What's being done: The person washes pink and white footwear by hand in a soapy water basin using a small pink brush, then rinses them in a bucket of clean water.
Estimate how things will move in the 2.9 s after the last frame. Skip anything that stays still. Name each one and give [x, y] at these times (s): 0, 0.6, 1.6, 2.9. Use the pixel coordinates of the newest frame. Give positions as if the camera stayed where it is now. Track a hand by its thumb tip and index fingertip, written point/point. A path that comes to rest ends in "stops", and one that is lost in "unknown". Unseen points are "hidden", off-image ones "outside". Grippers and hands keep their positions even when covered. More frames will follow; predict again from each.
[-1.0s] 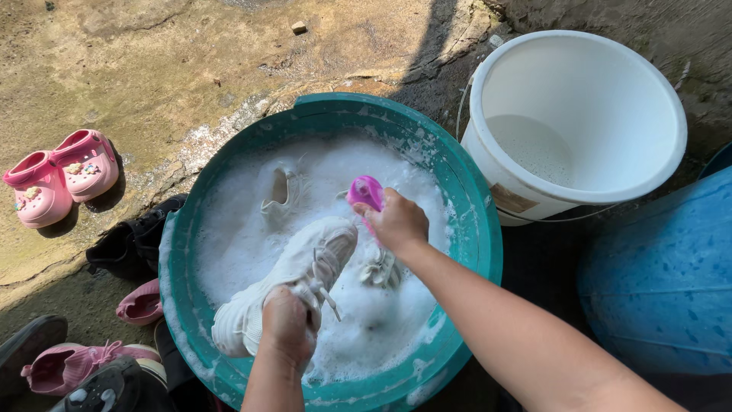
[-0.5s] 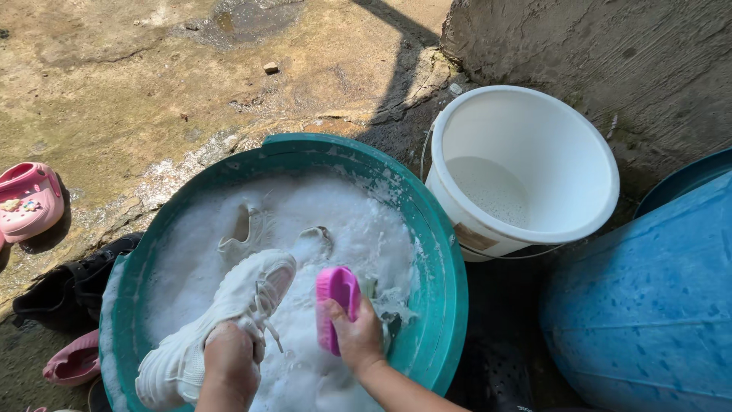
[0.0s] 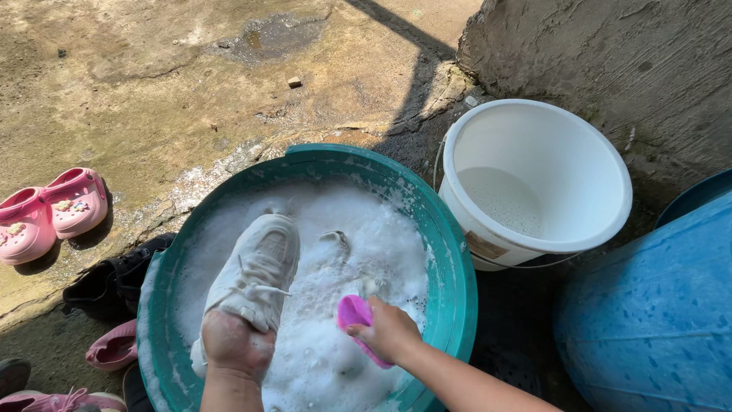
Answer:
white sneaker: [252, 284] [308, 228] hidden [515, 150]
small pink scrub brush: [361, 326] [397, 325] hidden hidden
left hand: [241, 289]/[251, 272] [303, 236]/[322, 222] [494, 205]/[489, 207] [485, 133]/[508, 126]
right hand: [348, 331]/[370, 316] [442, 164]/[444, 161] [556, 87]/[551, 89] [561, 94]/[556, 97]

